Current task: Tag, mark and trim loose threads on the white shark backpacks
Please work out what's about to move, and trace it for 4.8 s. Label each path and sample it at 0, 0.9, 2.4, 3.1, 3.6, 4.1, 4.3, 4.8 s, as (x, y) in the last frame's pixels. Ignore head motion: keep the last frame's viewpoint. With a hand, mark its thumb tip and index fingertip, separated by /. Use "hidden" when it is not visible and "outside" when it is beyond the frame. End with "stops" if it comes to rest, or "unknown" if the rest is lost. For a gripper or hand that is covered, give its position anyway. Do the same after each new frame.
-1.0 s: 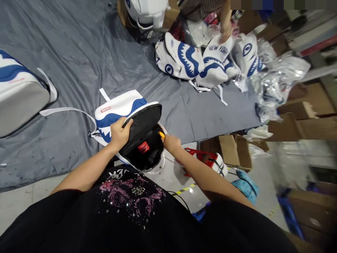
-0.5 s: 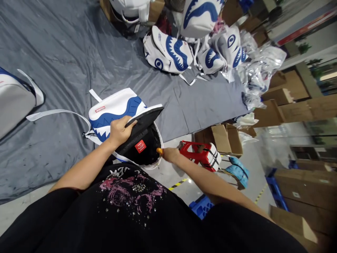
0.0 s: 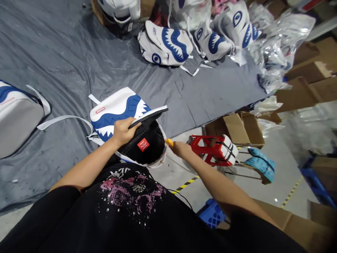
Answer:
white shark backpack: (129, 126) (139, 124) (128, 123) (129, 123) (126, 121) (129, 122) (133, 125) (136, 127)
orange air blow gun: (158, 144) (149, 138) (150, 139) (144, 144) (165, 137) (153, 128) (152, 125) (153, 124)
left hand: (140, 124)/(138, 126) (152, 123)/(147, 123) (135, 108)/(132, 112) (132, 107)/(129, 110) (133, 108)/(130, 108) unknown

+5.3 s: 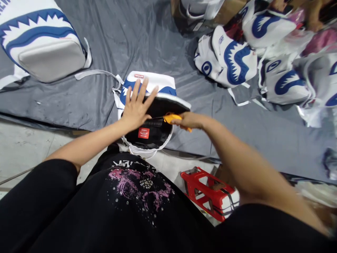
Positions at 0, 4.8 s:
white shark backpack: (43, 41) outside
orange air blow gun: (173, 119) (102, 44)
left hand: (153, 119)/(153, 98) (62, 67)/(62, 65)
right hand: (169, 124)/(175, 125) (102, 51)/(108, 56)

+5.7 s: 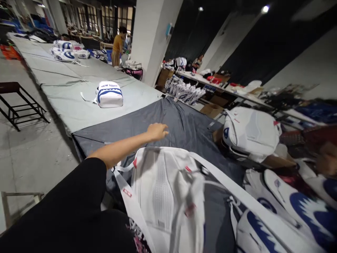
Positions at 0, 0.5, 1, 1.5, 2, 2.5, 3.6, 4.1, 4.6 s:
white shark backpack: (167, 200) (152, 180) (146, 176) (144, 174) (143, 172) (146, 174) (157, 180) (159, 177) (159, 180)
orange air blow gun: (183, 187) (205, 242) (181, 198) (164, 167) (172, 178) (192, 218) (157, 230) (168, 228) (173, 252)
left hand: (168, 136)/(167, 133) (144, 200)/(148, 183) (114, 175)/(113, 169) (128, 163)/(133, 172) (137, 170)/(135, 165) (146, 187)/(147, 187) (130, 176)/(136, 182) (129, 173)/(142, 182) (132, 174)/(142, 178)

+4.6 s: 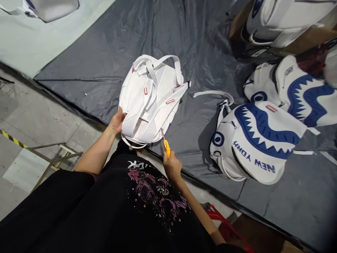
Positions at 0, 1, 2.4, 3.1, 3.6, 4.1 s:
white shark backpack: (151, 103) (146, 102) (157, 112) (162, 121) (159, 101) (153, 107)
orange air blow gun: (167, 148) (146, 164) (165, 147) (175, 143) (173, 141) (171, 138)
left hand: (120, 105)/(133, 107) (123, 103)/(136, 107) (134, 148)/(133, 134) (163, 113)/(164, 113) (175, 117)/(171, 116) (165, 84)/(161, 89)
right hand: (165, 153)/(168, 155) (145, 170)/(147, 170) (163, 150)/(161, 153) (170, 140)/(168, 138) unknown

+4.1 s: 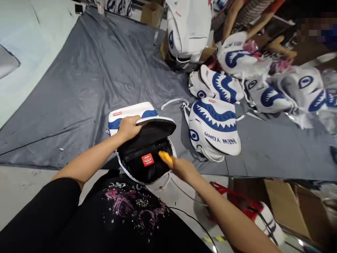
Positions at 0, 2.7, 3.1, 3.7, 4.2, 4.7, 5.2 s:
white shark backpack: (141, 143) (141, 132) (142, 133) (140, 132) (136, 131) (133, 130) (132, 132)
orange air blow gun: (166, 159) (161, 153) (151, 156) (142, 153) (144, 154) (146, 156) (146, 157)
left hand: (143, 121)/(140, 125) (149, 123)/(145, 126) (151, 125)/(148, 128) (136, 114)/(131, 109) (160, 137)/(164, 128) (162, 138)/(162, 137) (162, 139)/(162, 140)
right hand: (163, 156)/(167, 157) (157, 155)/(156, 155) (150, 159)/(151, 156) (142, 157)/(144, 153) (144, 158)/(144, 156) (144, 158)/(144, 157) (143, 158)/(144, 159)

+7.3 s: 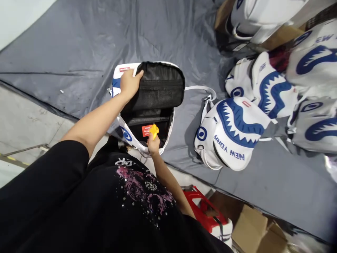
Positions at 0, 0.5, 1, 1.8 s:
white shark backpack: (147, 107) (152, 101) (157, 97) (154, 97)
orange air blow gun: (154, 131) (151, 123) (146, 115) (157, 113)
left hand: (143, 69)/(137, 77) (165, 81)/(158, 85) (175, 73)/(164, 81) (120, 82)/(119, 91)
right hand: (150, 132)/(149, 135) (148, 118)/(145, 124) (147, 113)/(148, 116) (155, 112)/(160, 115)

